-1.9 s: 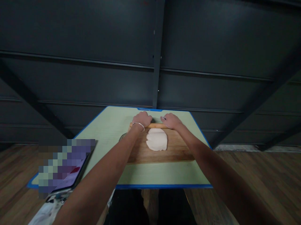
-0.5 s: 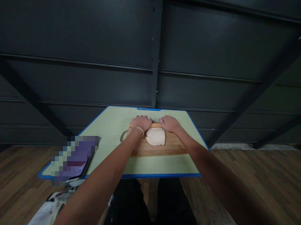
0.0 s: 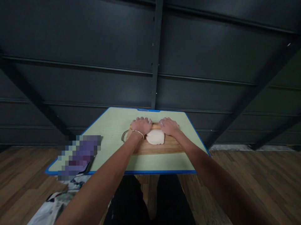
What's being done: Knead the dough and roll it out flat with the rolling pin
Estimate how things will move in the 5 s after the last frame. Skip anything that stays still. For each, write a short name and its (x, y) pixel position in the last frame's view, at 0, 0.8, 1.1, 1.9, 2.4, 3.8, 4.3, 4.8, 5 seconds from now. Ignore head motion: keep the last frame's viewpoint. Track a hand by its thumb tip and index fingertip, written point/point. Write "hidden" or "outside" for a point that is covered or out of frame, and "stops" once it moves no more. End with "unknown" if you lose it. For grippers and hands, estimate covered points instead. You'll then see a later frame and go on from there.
left hand: (150, 121)/(147, 123) (150, 123)/(146, 126) (150, 124)/(147, 127) (150, 124)/(147, 128) (150, 126)/(146, 127) (150, 128)/(145, 129) stops
right hand: (160, 122)/(161, 124) (159, 124)/(160, 125) (159, 125)/(159, 125) (159, 126)/(161, 124) (159, 127)/(161, 127) (159, 131)/(160, 129) stops

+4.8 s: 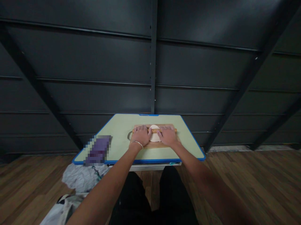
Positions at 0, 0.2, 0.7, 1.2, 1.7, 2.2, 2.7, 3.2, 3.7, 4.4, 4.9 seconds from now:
left hand: (151, 129)/(146, 129) (151, 130)/(146, 129) (153, 133)/(146, 127) (152, 134)/(147, 128) (151, 135)/(146, 129) (151, 136)/(146, 130) (151, 137)/(146, 130) (154, 141)/(147, 132) (153, 141)/(147, 131) (152, 141)/(147, 133) (152, 143)/(146, 134)
right hand: (158, 131)/(160, 128) (158, 131)/(159, 128) (160, 132)/(159, 129) (159, 134)/(160, 128) (156, 137)/(160, 129) (153, 141)/(160, 129) (153, 141)/(160, 129) (155, 141)/(160, 130) (156, 141)/(159, 130) (160, 135)/(159, 132) (162, 134)/(162, 134)

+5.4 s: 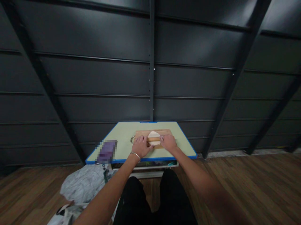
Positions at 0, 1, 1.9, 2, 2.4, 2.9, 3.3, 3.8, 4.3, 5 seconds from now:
wooden rolling pin: (154, 139) (154, 141) (153, 143) (153, 144) (153, 144) (153, 145) (153, 144) (153, 144) (153, 143) (153, 140)
left hand: (153, 145)/(147, 139) (152, 143)/(146, 139) (146, 141)/(146, 141) (146, 142)/(146, 142) (146, 142)/(145, 144) (146, 143)/(146, 146) (147, 143)/(146, 144) (145, 140)/(144, 142) (147, 138)/(146, 137) (147, 136)/(147, 135)
right hand: (160, 137)/(162, 139) (159, 143)/(160, 142) (160, 143)/(161, 143) (160, 144)/(161, 144) (160, 145)/(161, 144) (161, 146)/(162, 144) (160, 144)/(161, 143) (160, 143)/(161, 143) (158, 138)/(161, 138) (156, 135)/(157, 132)

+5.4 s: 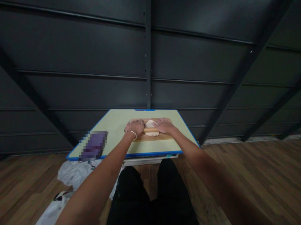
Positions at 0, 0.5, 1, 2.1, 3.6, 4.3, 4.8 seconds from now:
left hand: (142, 124)/(142, 123) (142, 121)/(142, 121) (142, 119)/(142, 120) (144, 114)/(143, 116) stops
right hand: (152, 123)/(154, 121) (151, 123)/(150, 122) (152, 118)/(154, 118) (154, 110)/(155, 114) (153, 110)/(154, 113) (153, 109)/(154, 111) (154, 110)/(153, 110)

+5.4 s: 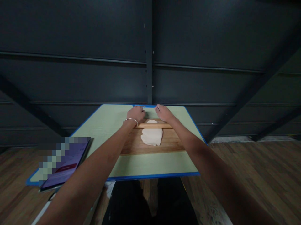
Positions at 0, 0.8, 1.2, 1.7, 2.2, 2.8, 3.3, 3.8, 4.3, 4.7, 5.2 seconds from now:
wooden rolling pin: (151, 126) (151, 128) (151, 128) (151, 128) (151, 130) (151, 132) (152, 134) (152, 135) (152, 138) stops
left hand: (143, 112)/(142, 113) (141, 115)/(138, 114) (142, 115)/(138, 115) (147, 118)/(142, 119) (146, 121)/(144, 121) (145, 123)/(143, 123) (144, 127)/(144, 125) (142, 129)/(143, 128) (143, 133)/(142, 129) (141, 133)/(140, 132) (141, 135)/(140, 133)
right hand: (155, 108)/(155, 111) (155, 108)/(155, 112) (155, 109)/(156, 113) (155, 112)/(157, 114) (154, 116)/(159, 117) (153, 123)/(154, 121) (151, 125)/(153, 124) (151, 129)/(157, 126) (151, 133)/(154, 124) (151, 137)/(155, 127) (148, 144)/(152, 127)

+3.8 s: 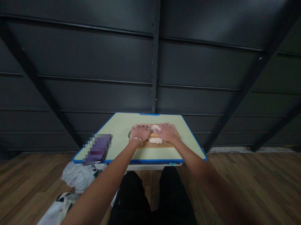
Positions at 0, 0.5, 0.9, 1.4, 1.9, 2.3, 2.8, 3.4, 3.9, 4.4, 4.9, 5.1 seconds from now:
left hand: (149, 130)/(149, 130) (149, 132)/(148, 130) (148, 132)/(147, 133) (148, 133)/(147, 133) (149, 132)/(147, 133) (151, 131)/(149, 132) (151, 132)/(149, 132) (151, 132)/(149, 132) (150, 128)/(151, 127) (148, 119)/(146, 124) (150, 118)/(148, 122) (150, 118)/(148, 122)
right hand: (156, 129)/(160, 128) (156, 132)/(158, 126) (155, 135)/(158, 128) (153, 140)/(156, 129) (154, 134)/(156, 127) (153, 134)/(156, 127) (153, 132)/(157, 127) (154, 132)/(156, 127) (156, 128)/(156, 127) (157, 121)/(160, 120) (158, 117)/(159, 117) (158, 116)/(158, 117)

